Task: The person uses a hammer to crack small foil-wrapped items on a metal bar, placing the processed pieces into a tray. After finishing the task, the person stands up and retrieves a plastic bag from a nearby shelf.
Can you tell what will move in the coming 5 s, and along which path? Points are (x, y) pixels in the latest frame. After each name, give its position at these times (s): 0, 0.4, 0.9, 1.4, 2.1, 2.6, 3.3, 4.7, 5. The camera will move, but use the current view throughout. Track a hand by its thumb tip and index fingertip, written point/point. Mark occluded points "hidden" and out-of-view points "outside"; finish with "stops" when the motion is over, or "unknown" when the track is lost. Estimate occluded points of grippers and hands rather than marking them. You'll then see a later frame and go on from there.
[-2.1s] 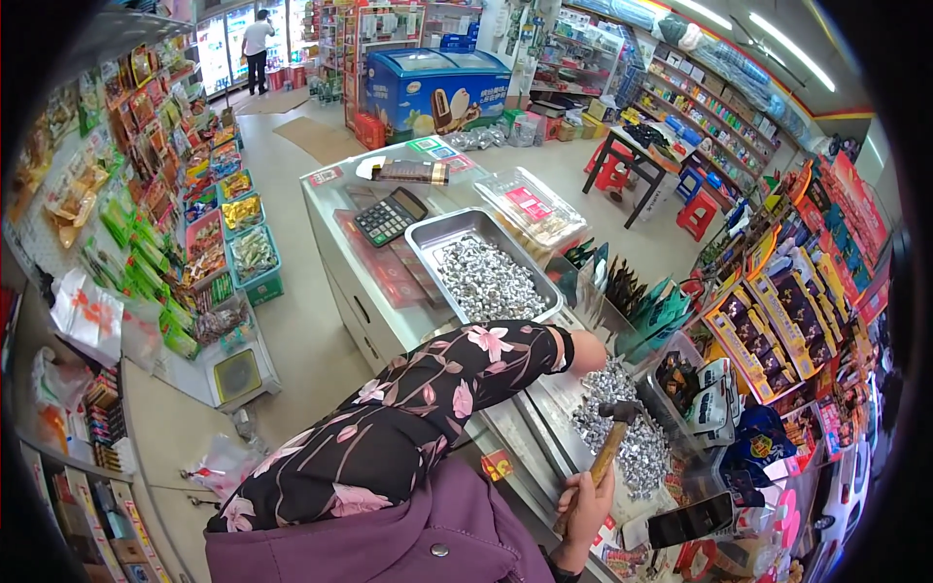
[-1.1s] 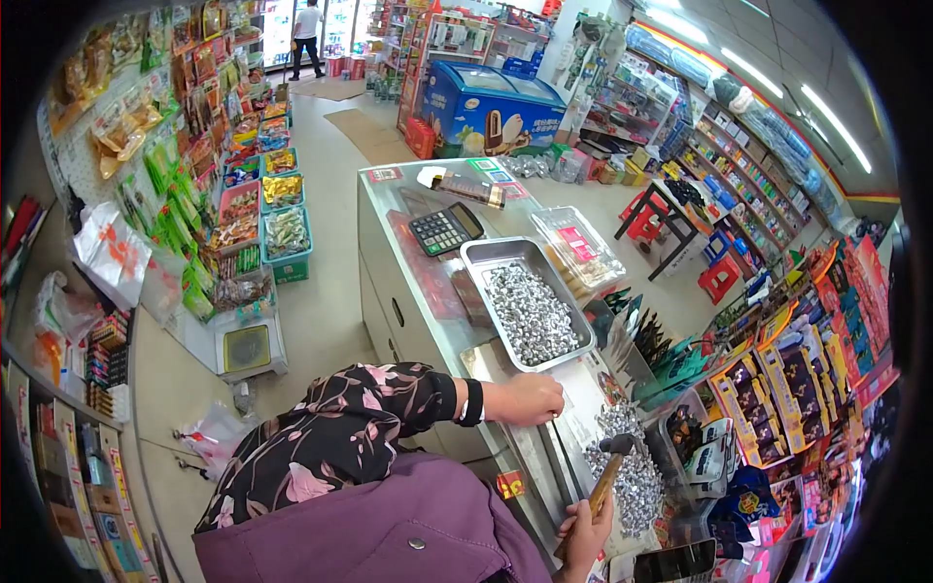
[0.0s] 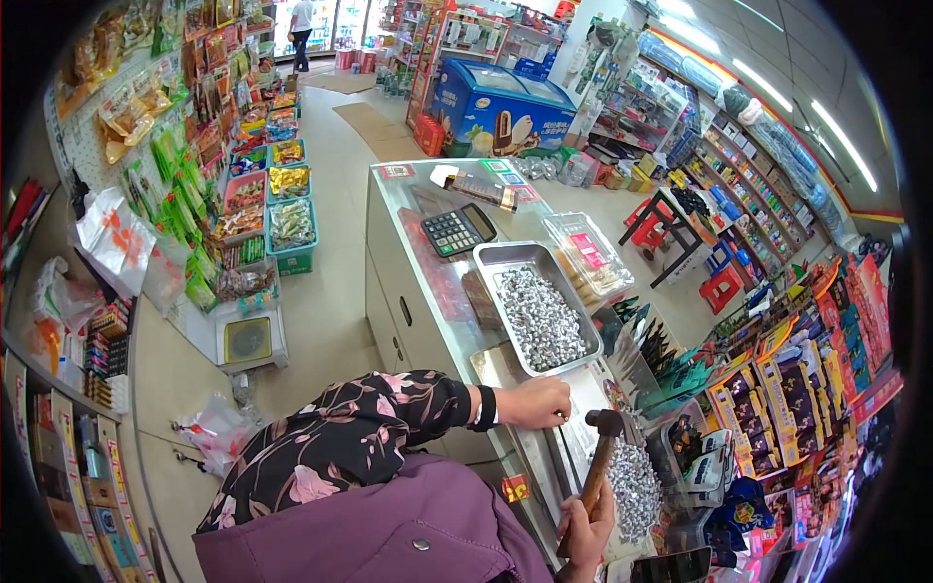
wooden-handled claw hammer: (599, 462) (576, 465) (581, 464) (574, 467) hidden hidden (577, 473) (610, 475) (611, 476)
right hand: (575, 503)/(599, 473) (562, 503)/(579, 473) (572, 499)/(585, 471) (565, 505)/(578, 474) unknown

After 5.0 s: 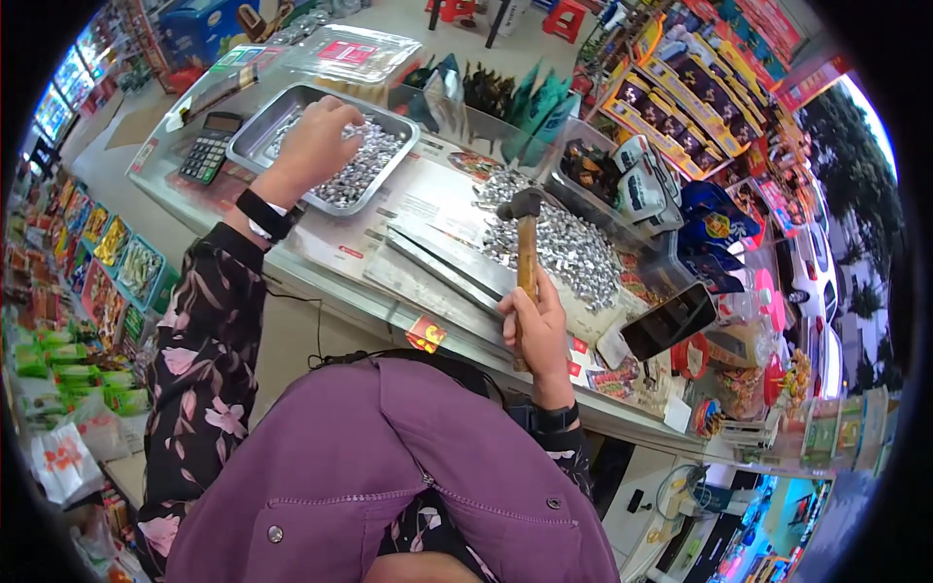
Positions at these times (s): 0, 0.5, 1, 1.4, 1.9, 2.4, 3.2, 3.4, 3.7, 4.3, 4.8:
wooden-handled claw hammer: (526, 254) (529, 255) (529, 260) (537, 260) (534, 253) (534, 253) (535, 253) (535, 255) (535, 254) (474, 263) (472, 266)
left hand: (370, 144)/(372, 135) (467, 202)/(470, 202) (472, 203)/(475, 203) (463, 201)/(463, 201) (440, 236)/(437, 233) (441, 231)/(438, 230) (432, 241)/(427, 236) stops
right hand: (520, 292)/(529, 264) (518, 294)/(526, 266) (523, 292)/(529, 269) (529, 289)/(533, 272) (528, 285)/(532, 266) (528, 288)/(538, 262) (530, 286)/(536, 265) (530, 287)/(537, 265) (529, 287)/(537, 264) (491, 316)/(490, 268) (484, 314)/(482, 269)

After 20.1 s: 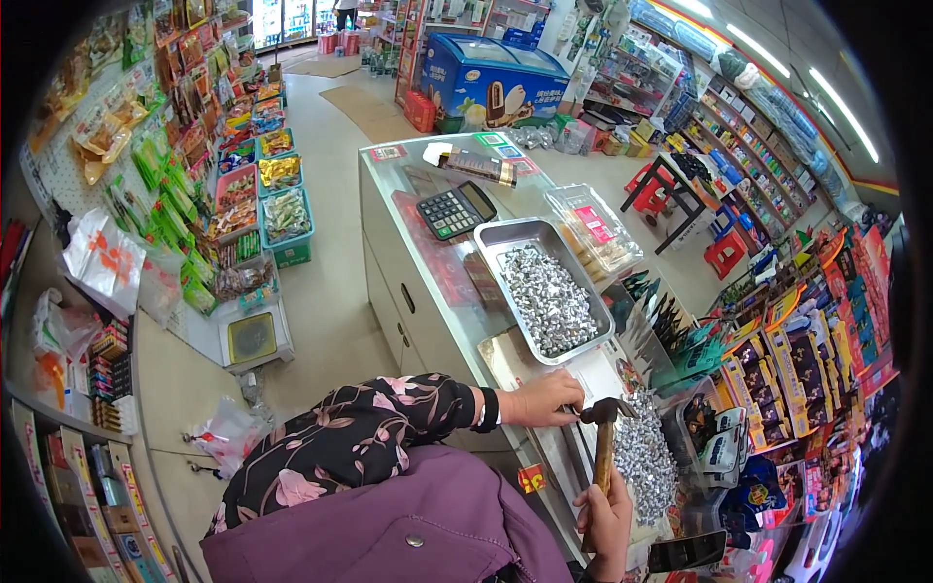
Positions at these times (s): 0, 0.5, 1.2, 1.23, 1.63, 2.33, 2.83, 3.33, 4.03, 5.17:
wooden-handled claw hammer: (604, 453) (602, 451) (616, 442) (612, 445) (607, 442) (640, 459) stops
left hand: (573, 421)/(576, 411) (571, 421)/(587, 401) (571, 419)/(567, 415) (569, 419)/(565, 415) (578, 326)/(584, 318) (611, 412)/(610, 412) (611, 422)/(605, 418) (616, 404)/(616, 403) (573, 419)/(575, 412) (569, 425)/(572, 416)
right hand: (595, 488)/(604, 461) (593, 487)/(602, 461) (601, 473)/(615, 453) (597, 471)/(611, 452) (593, 468)/(607, 451) (622, 474)/(631, 460) stops

